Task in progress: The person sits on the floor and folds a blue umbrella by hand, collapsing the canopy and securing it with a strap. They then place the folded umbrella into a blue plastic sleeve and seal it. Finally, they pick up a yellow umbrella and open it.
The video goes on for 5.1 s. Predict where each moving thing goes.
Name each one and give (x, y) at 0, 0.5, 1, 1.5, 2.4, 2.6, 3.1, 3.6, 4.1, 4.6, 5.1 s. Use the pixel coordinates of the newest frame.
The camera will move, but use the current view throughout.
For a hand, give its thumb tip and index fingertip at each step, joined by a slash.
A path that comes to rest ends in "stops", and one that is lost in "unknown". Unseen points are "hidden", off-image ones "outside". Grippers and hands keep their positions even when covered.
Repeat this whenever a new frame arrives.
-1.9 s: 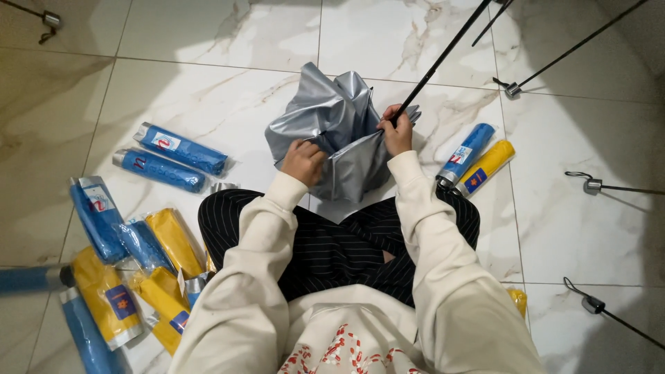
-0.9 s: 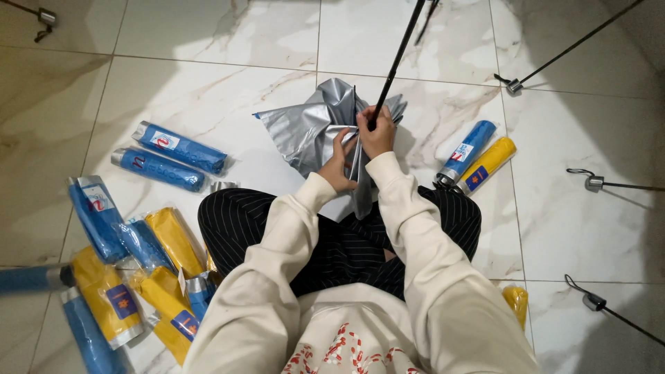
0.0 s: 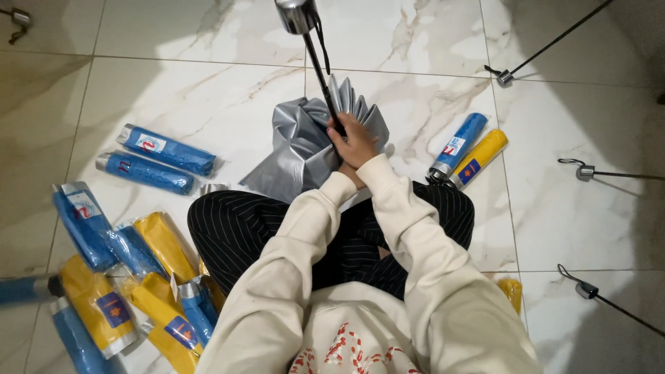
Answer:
blue and silver folding umbrella: (324, 135) (339, 134) (346, 134) (351, 136) (353, 139) (353, 138) (346, 141) (343, 142) (341, 135) stops
left hand: (381, 185)/(376, 157) (350, 165)/(355, 150) (310, 151)/(316, 144) (326, 143)/(314, 126) (337, 140)/(343, 138) (321, 152)/(323, 145) (338, 167)/(335, 155) (332, 161)/(328, 154) (333, 148)/(332, 146) (324, 147)/(308, 133) (351, 180)/(350, 137)
right hand: (329, 131)/(330, 124) (358, 119)/(360, 114) (373, 113)/(375, 109) (370, 116)/(372, 112) (375, 118)/(378, 114) (379, 118)/(382, 114) (368, 121)/(370, 117) (359, 123)/(359, 120) (364, 121)/(364, 117) (356, 123)/(356, 120) (345, 121)/(349, 116)

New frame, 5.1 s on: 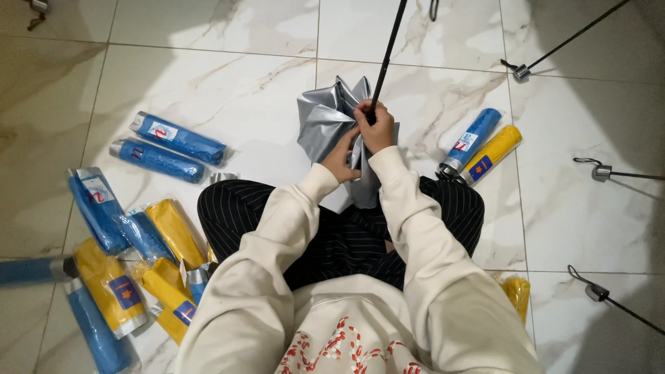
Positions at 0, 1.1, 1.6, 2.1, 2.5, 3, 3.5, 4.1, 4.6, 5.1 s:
blue and silver folding umbrella: (348, 127) (357, 127) (360, 126) (354, 129) (353, 136) (357, 139) (354, 138) (356, 139) (355, 140) (352, 133)
left hand: (360, 170)/(360, 127) (358, 166)/(349, 160) (355, 170)/(348, 166) (385, 179)/(376, 150) (392, 173)/(392, 157) (338, 147)/(343, 130) (329, 150)/(324, 150) (339, 162)/(323, 125) (357, 173)/(344, 126) (366, 178)/(358, 130)
right hand: (355, 110)/(360, 106) (375, 106)/(379, 104) (375, 107)/(380, 106) (371, 112)/(370, 108) (369, 123)/(368, 113) (372, 116)/(373, 113) (368, 119)/(369, 118) (369, 117)/(369, 116) (367, 112)/(365, 110) (355, 117)/(361, 115)

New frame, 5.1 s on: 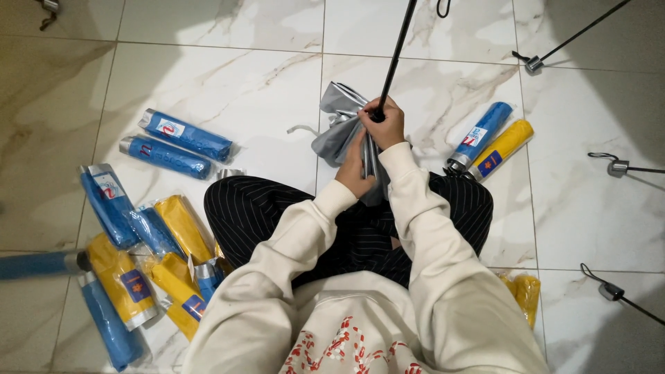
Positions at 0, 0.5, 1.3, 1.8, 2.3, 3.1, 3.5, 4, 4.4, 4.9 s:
blue and silver folding umbrella: (356, 128) (361, 127) (365, 129) (363, 139) stops
left hand: (371, 174)/(363, 125) (375, 178)/(355, 153) (407, 174)/(406, 153) (351, 153)/(351, 142) (327, 146)/(324, 140) (316, 141)/(318, 141) (328, 147)/(327, 149) (313, 146)/(312, 141) (321, 131)/(321, 126) (316, 164)/(304, 148)
right hand: (360, 112)/(366, 110) (378, 106)/(380, 102) (376, 115)/(374, 110) (372, 116)/(372, 119) (368, 115)/(369, 118) (371, 115)/(371, 118) (377, 114)/(378, 117) (375, 113)/(377, 117) (376, 113)/(376, 117) (382, 111)/(384, 115)

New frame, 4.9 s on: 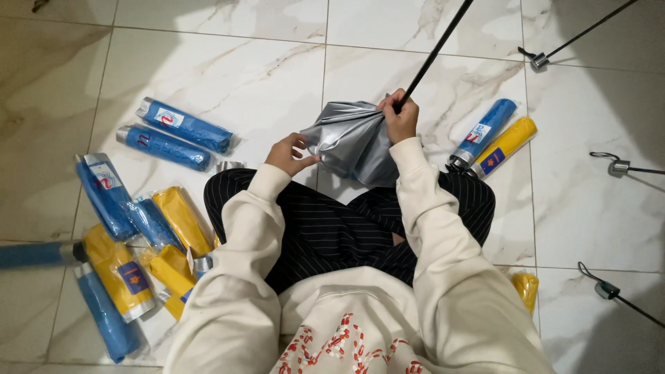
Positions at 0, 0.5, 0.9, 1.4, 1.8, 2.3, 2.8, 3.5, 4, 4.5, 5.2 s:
left hand: (318, 159)/(305, 142) (298, 120)/(304, 124) (312, 122)/(319, 121) (308, 128)/(314, 118) (296, 126)/(312, 121) (306, 124)/(310, 124) (313, 129)/(318, 123) (281, 129)/(266, 130) (317, 121)/(313, 121) (327, 153)/(313, 121) (331, 138)/(338, 133)
right hand: (387, 106)/(389, 110) (387, 103)/(388, 107) (385, 103)/(386, 108) (383, 103)/(384, 107) (378, 105)/(378, 108) (377, 106)/(378, 110) (376, 107)/(375, 111) (383, 109)/(382, 108) (382, 111)/(380, 109) (382, 109)/(383, 107) (395, 102)/(394, 98)

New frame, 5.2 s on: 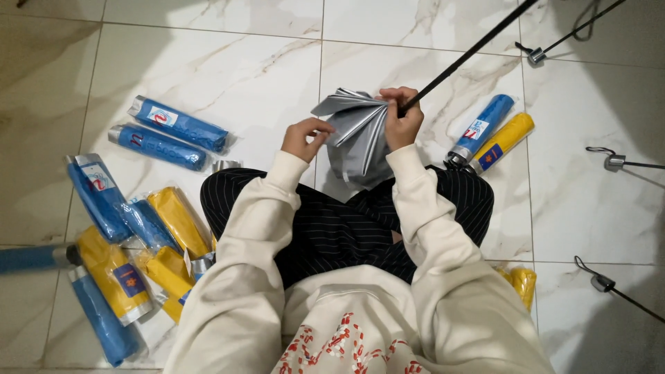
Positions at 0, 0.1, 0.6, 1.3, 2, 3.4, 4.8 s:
blue and silver folding umbrella: (364, 127) (363, 122) (361, 112) (353, 112) (316, 111) (350, 117) (354, 127)
left hand: (329, 136)/(335, 131) (344, 141)/(349, 136) (343, 147)/(343, 95) (343, 162)/(362, 99) (313, 127)/(314, 114) (320, 121)/(327, 108) (337, 166)/(351, 107)
right hand: (393, 100)/(392, 95) (394, 95)/(397, 91) (400, 96)/(410, 101) (440, 101)/(418, 116) (418, 129)/(445, 115) (378, 139)/(391, 117) (373, 148)/(390, 134)

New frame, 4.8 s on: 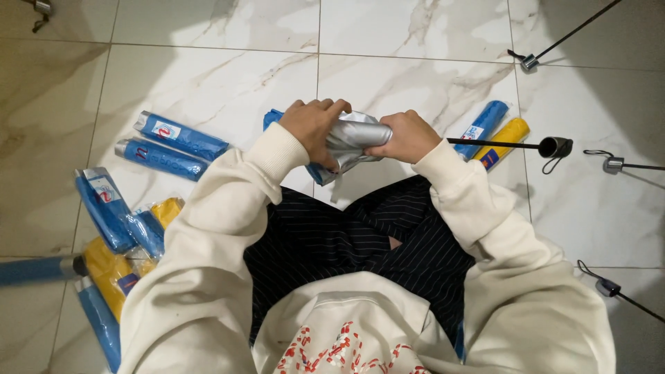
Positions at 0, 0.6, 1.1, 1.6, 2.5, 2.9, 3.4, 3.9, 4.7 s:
blue and silver folding umbrella: (348, 135) (350, 129) (350, 128) (358, 117) (352, 138) (358, 146) (364, 127) (364, 109) (363, 85)
left hand: (332, 173)/(345, 115) (331, 115)/(337, 108) (328, 155)/(333, 121) (334, 107)/(346, 94) (333, 152)/(346, 113) (339, 141)/(345, 131) (343, 124)/(348, 115) (358, 123)/(364, 116) (362, 129)/(362, 124)
right hand: (366, 155)/(383, 140) (369, 160)/(390, 158) (385, 139)/(381, 117) (376, 156)/(378, 107) (375, 142)/(368, 129) (376, 161)/(375, 154) (382, 139)/(380, 124) (398, 120)/(394, 114) (382, 126)/(384, 115)

